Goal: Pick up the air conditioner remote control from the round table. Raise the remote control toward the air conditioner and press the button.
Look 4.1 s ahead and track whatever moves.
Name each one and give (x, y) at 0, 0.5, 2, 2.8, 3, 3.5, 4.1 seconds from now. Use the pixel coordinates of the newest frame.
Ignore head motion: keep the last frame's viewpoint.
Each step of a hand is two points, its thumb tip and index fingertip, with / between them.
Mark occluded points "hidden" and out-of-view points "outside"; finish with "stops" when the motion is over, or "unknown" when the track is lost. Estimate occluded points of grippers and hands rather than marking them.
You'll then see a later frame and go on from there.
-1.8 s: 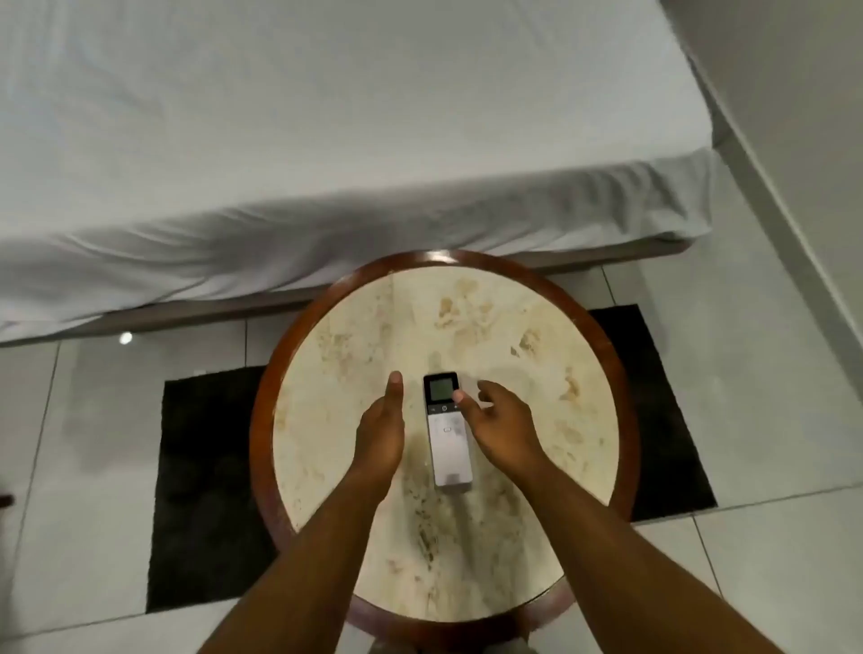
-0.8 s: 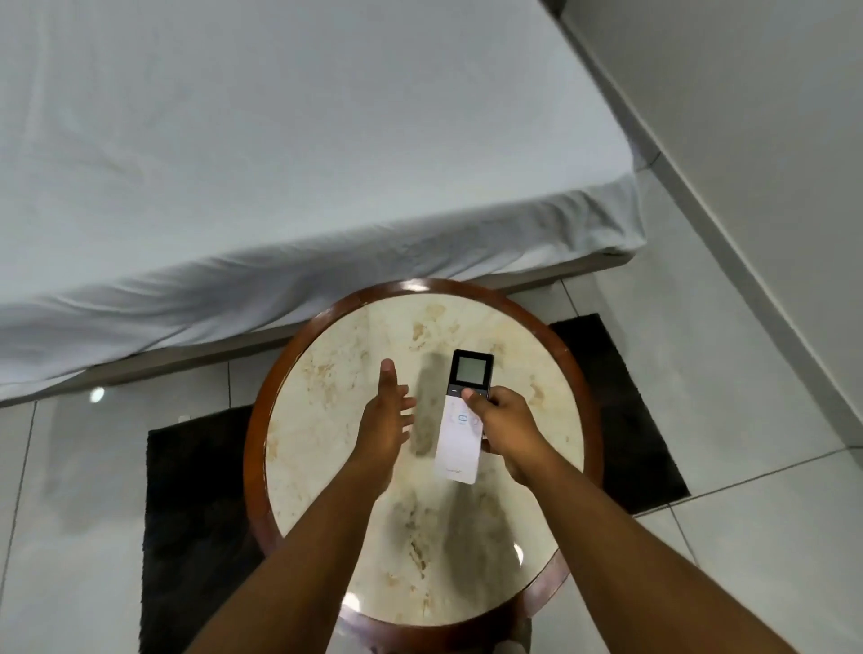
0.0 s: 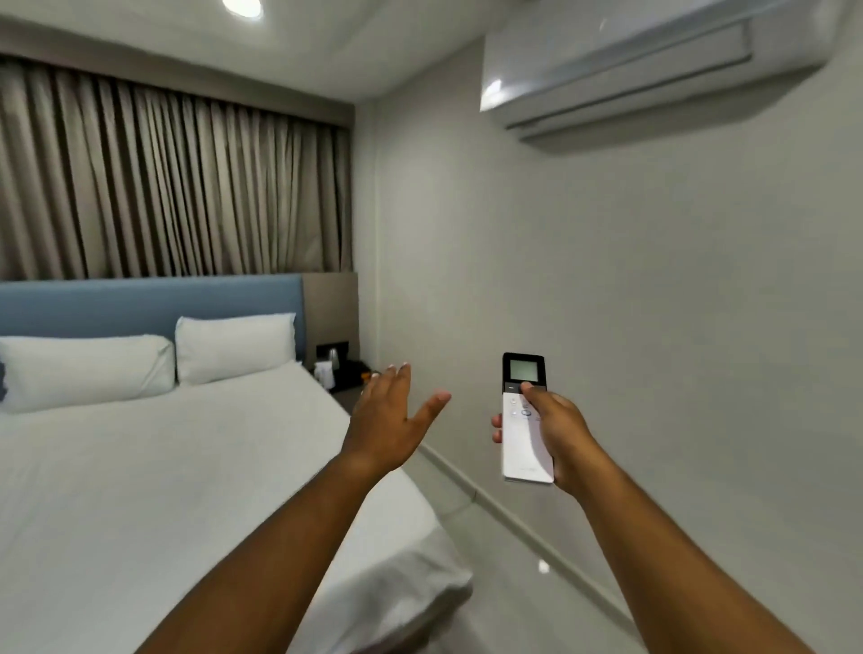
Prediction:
white air conditioner remote control: (526, 418) (681, 199) (770, 97) (789, 142) (791, 142) (782, 144) (781, 136)
left hand: (443, 392)/(404, 362) (561, 181)/(501, 86) (630, 91)/outside (650, 113)/outside (649, 113)/outside (642, 102)/outside (641, 101)/outside
right hand: (522, 388)/(508, 402) (675, 154)/(659, 180) (764, 50)/(745, 55) (783, 114)/(770, 100) (785, 110)/(766, 103) (775, 113)/(760, 105) (774, 103)/(766, 90)

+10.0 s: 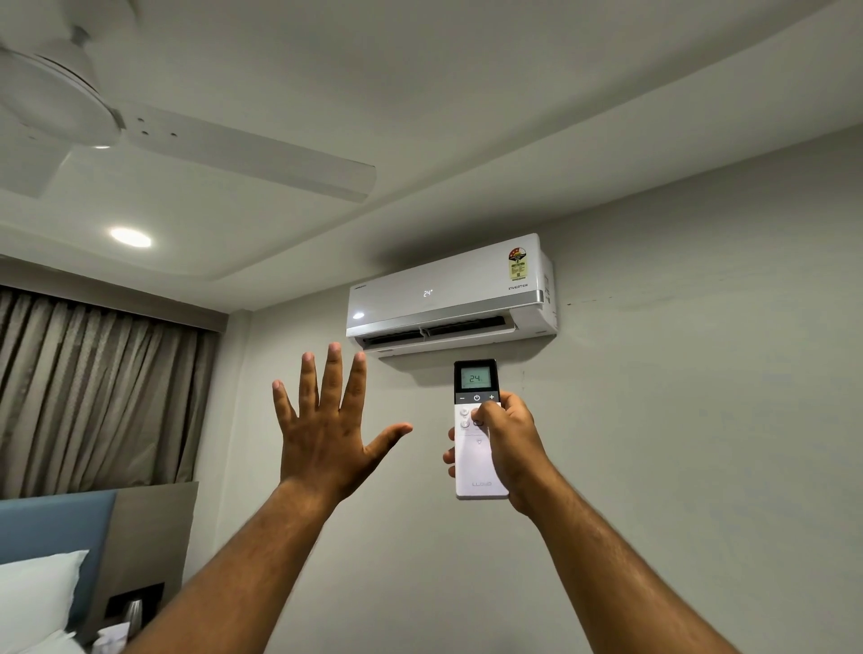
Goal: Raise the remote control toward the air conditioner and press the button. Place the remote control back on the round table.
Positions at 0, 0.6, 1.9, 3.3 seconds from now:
white air conditioner remote control: (480, 429) (473, 434) outside hidden
left hand: (405, 422)/(356, 354) (403, 422)/(354, 354) outside unknown
right hand: (476, 412)/(474, 401) (471, 408)/(468, 404) outside unknown

